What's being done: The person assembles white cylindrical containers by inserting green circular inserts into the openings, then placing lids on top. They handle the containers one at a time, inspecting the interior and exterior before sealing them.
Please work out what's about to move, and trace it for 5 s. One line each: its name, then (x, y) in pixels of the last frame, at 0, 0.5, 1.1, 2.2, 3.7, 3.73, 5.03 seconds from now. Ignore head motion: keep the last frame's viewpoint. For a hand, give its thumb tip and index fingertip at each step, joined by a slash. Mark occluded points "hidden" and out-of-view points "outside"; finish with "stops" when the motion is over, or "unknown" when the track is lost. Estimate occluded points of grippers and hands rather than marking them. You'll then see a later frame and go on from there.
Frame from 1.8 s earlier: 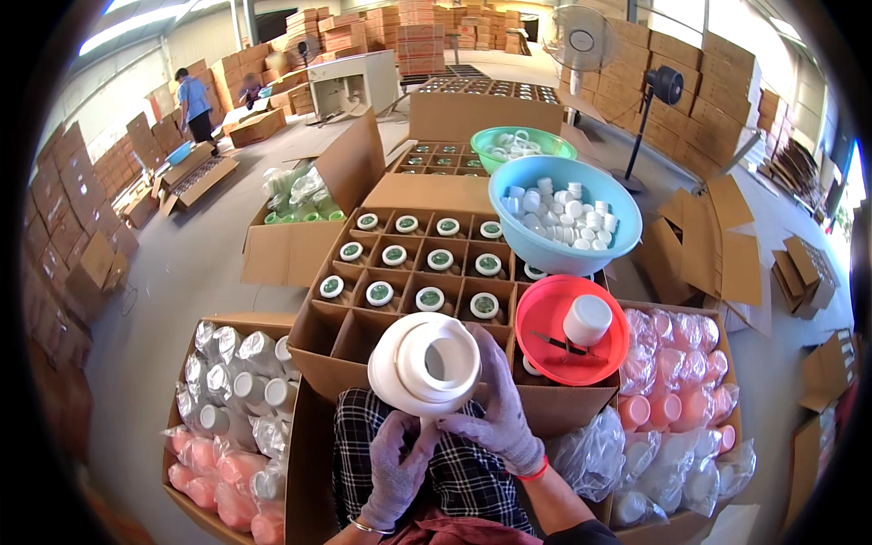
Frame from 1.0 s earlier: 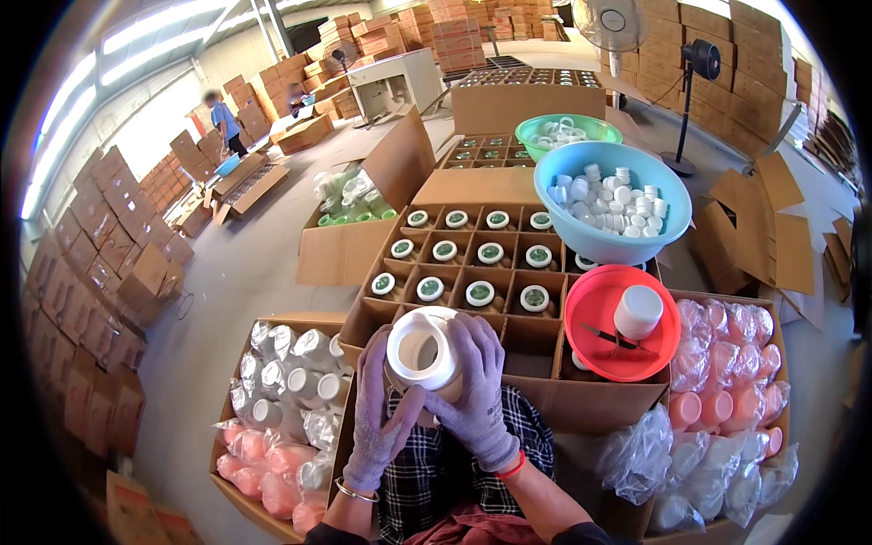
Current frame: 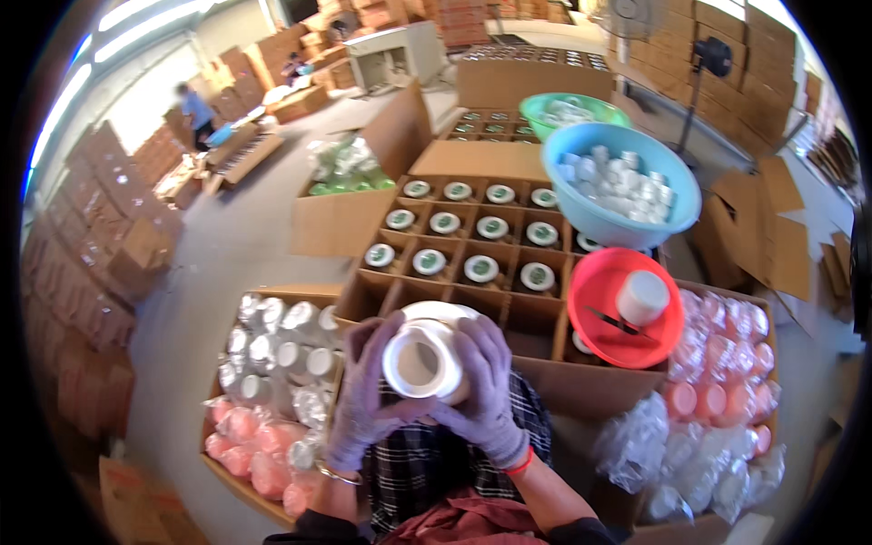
white thermos jug body: (432, 354) (461, 359) (482, 364) (392, 355) (374, 384) stops
small black-handled knife: (617, 323) (617, 323) hidden (564, 391) (417, 494) (417, 494) (394, 478)
left hand: (436, 399)/(393, 319) (475, 403)/(451, 323) (505, 414)/(490, 335) (444, 403)/(412, 349) (426, 449)/(375, 434) (426, 449)/(374, 434) (406, 455)/(367, 439)
right hand: (421, 402)/(457, 334) (607, 319)/(609, 319) (605, 311)/(606, 308) (572, 341)/(568, 338) (426, 514)/(426, 488) (424, 513)/(425, 486) (407, 516)/(397, 476)

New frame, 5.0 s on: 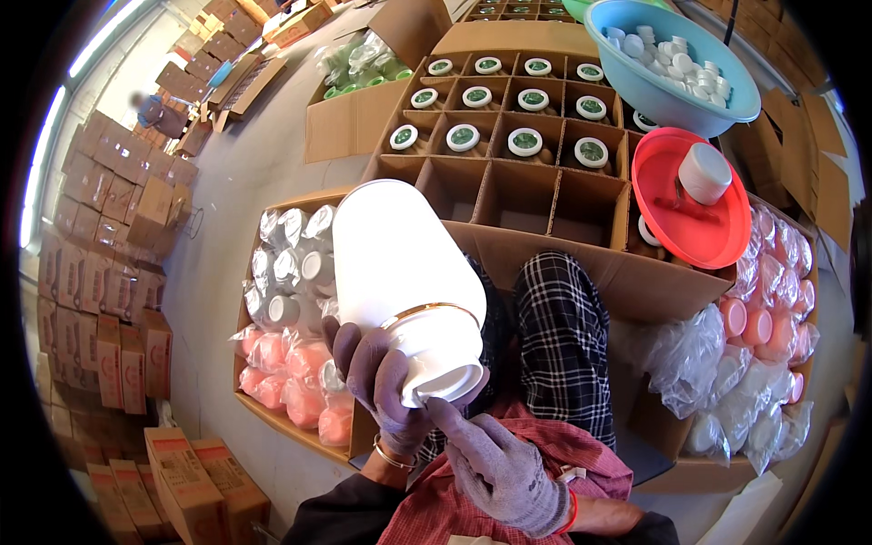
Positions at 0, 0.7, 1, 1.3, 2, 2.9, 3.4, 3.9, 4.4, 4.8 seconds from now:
white thermos jug body: (407, 282) (416, 280) (419, 277) (423, 275) (433, 276) (451, 236) (498, 278) (482, 406) (499, 408) (507, 394)
small black-handled knife: (433, 409) (449, 402) (455, 399) (451, 399) (482, 398) (673, 197) (684, 226) stops
round white base cap with black center: hidden hidden hidden hidden hidden hidden hidden (507, 329) (540, 347) (527, 327)
left hand: (448, 373)/(398, 356) (493, 392)/(429, 362) (488, 373)/(424, 346) (497, 389)/(440, 355) (493, 383)/(474, 360) (494, 325)/(462, 237) (515, 368)/(496, 286) (452, 314)/(477, 285) (389, 376)/(421, 362) (458, 381)/(462, 319)
right hand: (449, 452)/(438, 402) (482, 458)/(460, 402) (485, 455)/(471, 398) (479, 455)/(466, 401) (512, 447)/(494, 393) (681, 208)/(678, 194) (596, 234)/(602, 194) (500, 390)/(502, 354) (603, 325)/(608, 292) (569, 347)/(580, 276)

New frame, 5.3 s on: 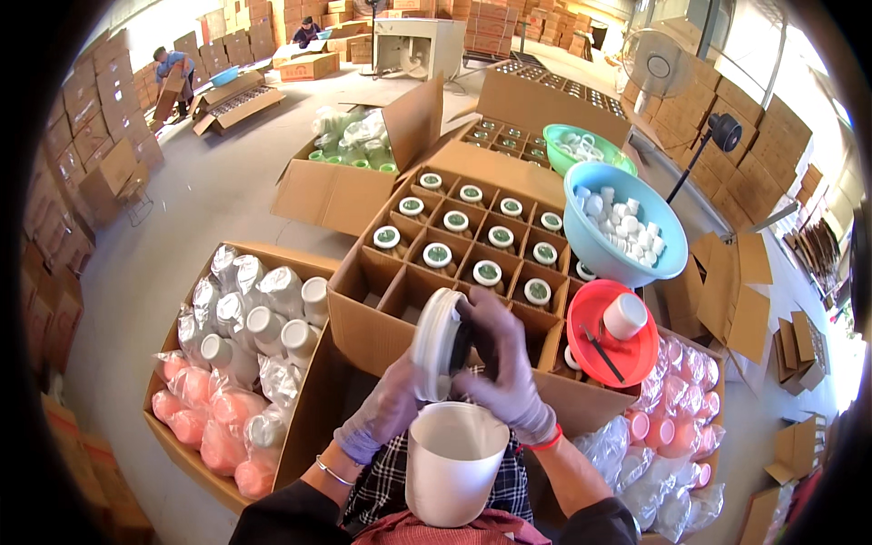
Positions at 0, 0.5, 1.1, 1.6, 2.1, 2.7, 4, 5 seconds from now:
white thermos jug body: (454, 466) (454, 466) (454, 466) (454, 466) (454, 466) (385, 507) (436, 467) (465, 481)
round white base cap with black center: (441, 345) (458, 339) (519, 337) (519, 337) (519, 337) (519, 337) (519, 337) (474, 404)
silver glass liner with green-labeled top: (486, 272) (486, 272) (489, 276) (485, 284) (422, 351) hidden (452, 442) (470, 458)
left hand: (418, 372)/(444, 332) (446, 379)/(447, 347) (448, 367)/(459, 346) (432, 275)/(477, 276) (377, 331)/(406, 303) (332, 494)/(329, 460) (450, 453)/(441, 425) (466, 463)/(501, 422)
right hand: (453, 377)/(475, 308) (457, 367)/(476, 307) (485, 285)/(480, 264) (519, 289)/(517, 247) (496, 407)/(500, 361) (445, 539)/(453, 519) (466, 513)/(471, 488) (506, 393)/(495, 380)

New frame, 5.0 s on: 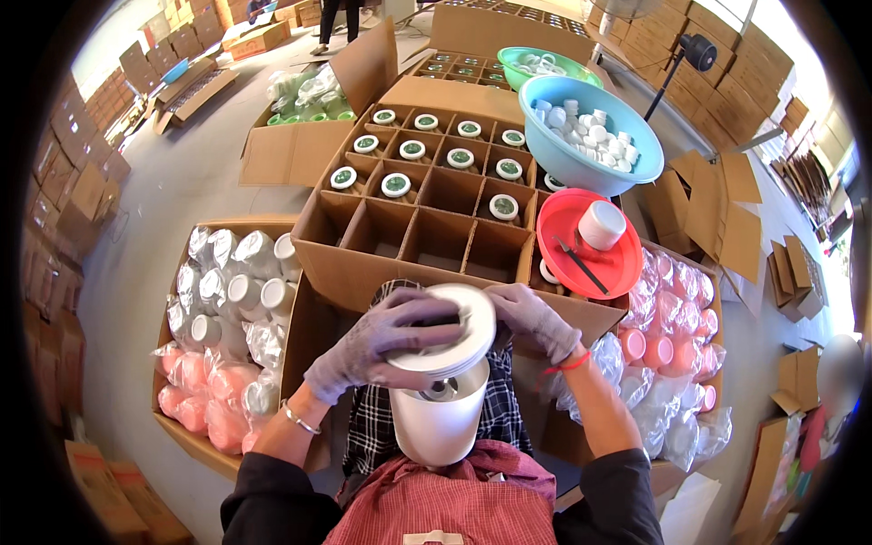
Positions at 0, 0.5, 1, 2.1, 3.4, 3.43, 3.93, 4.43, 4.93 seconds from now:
white thermos jug body: (437, 413) (443, 421) (465, 440) (494, 406) (464, 370) (463, 366) (460, 374) (453, 395) (454, 420)
round white base cap with black center: (443, 330) (445, 381) (518, 431) (546, 394) (498, 342) (492, 333) (493, 347) (483, 381) (501, 416)
red-handled pronged wrench: hidden hidden hidden hidden hidden hidden hidden (551, 358) (534, 431)
left hand: (437, 393)/(466, 342) (436, 428)/(456, 369) (443, 397)/(440, 373) (454, 376)/(468, 359) (399, 333)/(414, 333) (400, 331)/(415, 332) (412, 343)/(425, 348) (434, 363)/(447, 357) (429, 366)/(439, 371)
right hand: (477, 315)/(465, 302) (434, 339)/(412, 339) (501, 462)/(530, 415) (536, 386)/(543, 344) (563, 307)/(561, 275) (576, 291)/(575, 267) (584, 247)/(590, 235) (549, 382)/(538, 373) (532, 425)/(528, 406)

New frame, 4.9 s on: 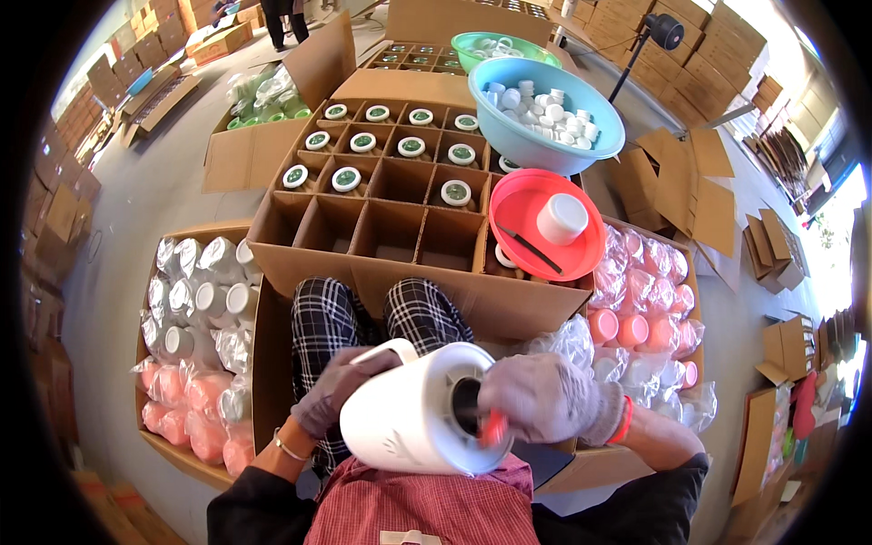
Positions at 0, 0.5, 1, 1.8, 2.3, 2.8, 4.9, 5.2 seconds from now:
white thermos jug body: (413, 414) (397, 335) (404, 357) (373, 389) (374, 311) (332, 262) (328, 249) (353, 243)
round white base cap with black center: (466, 407) (462, 328) (463, 338) hidden hidden hidden hidden hidden
silver glass liner with green-labeled top: hidden hidden hidden hidden (425, 346) (383, 260) hidden hidden
red-handled pronged wrench: (490, 424) (525, 318) (497, 332) (517, 224) stops
white cup-shaped lid: (561, 218) (561, 218) (561, 218) (563, 220) (513, 284) (541, 231) (566, 227) (547, 230)
left hand: (387, 359)/(399, 364) (327, 316)/(342, 303) (336, 345)/(349, 328) (323, 391)/(340, 360) (345, 376)/(349, 359) (300, 318)/(317, 313) (327, 315)/(337, 295) (343, 298)/(353, 281)
right hand: (492, 417)/(484, 397) (505, 322)/(492, 318) (477, 346)/(484, 332) (552, 221)/(562, 187) (512, 323)/(549, 251) (526, 193)/(538, 177) (433, 249)/(439, 211) (530, 239)/(553, 193)

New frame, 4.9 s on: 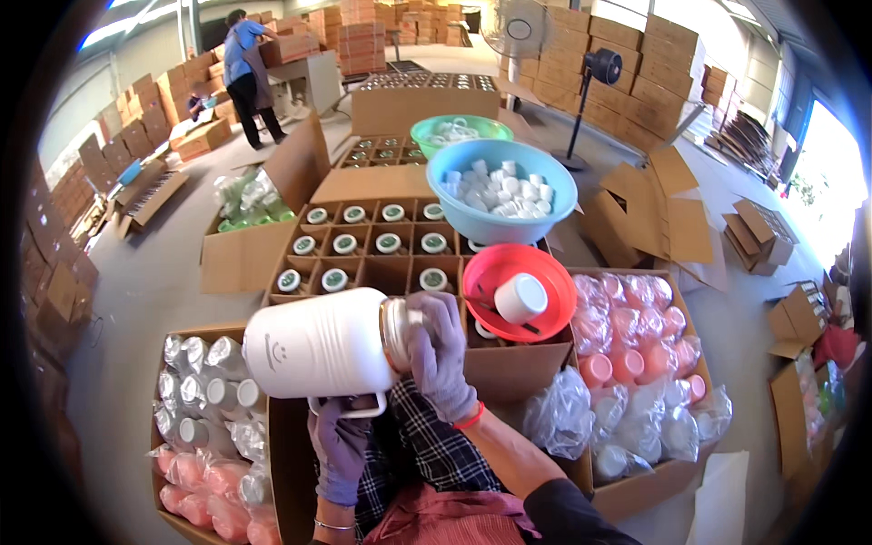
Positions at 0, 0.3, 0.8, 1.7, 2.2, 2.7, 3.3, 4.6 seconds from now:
white thermos jug body: (327, 346) (348, 339) (359, 360) (428, 463) (411, 485) (411, 485) (411, 485) (256, 452)
white cup-shaped lid: (520, 298) (517, 300) (449, 331) (385, 418) (360, 436) (360, 436) (360, 436) (235, 434)
clear plastic bag: hidden hidden hidden hidden (194, 329) (295, 307) (380, 457) (247, 445)
left hand: (333, 402)/(339, 385) (344, 387)/(352, 372) (322, 402)/(332, 386) (223, 414)/(220, 410) (180, 338)/(196, 319) (297, 352)/(303, 343) (339, 529)/(352, 520) (257, 460)/(260, 470)
right hand: (411, 338)/(412, 306) (505, 311)/(518, 265) (451, 338)/(432, 312) (380, 393)/(370, 390) (252, 364)/(245, 345) (321, 327)/(313, 308) (459, 512)/(450, 504) (310, 423)/(299, 415)

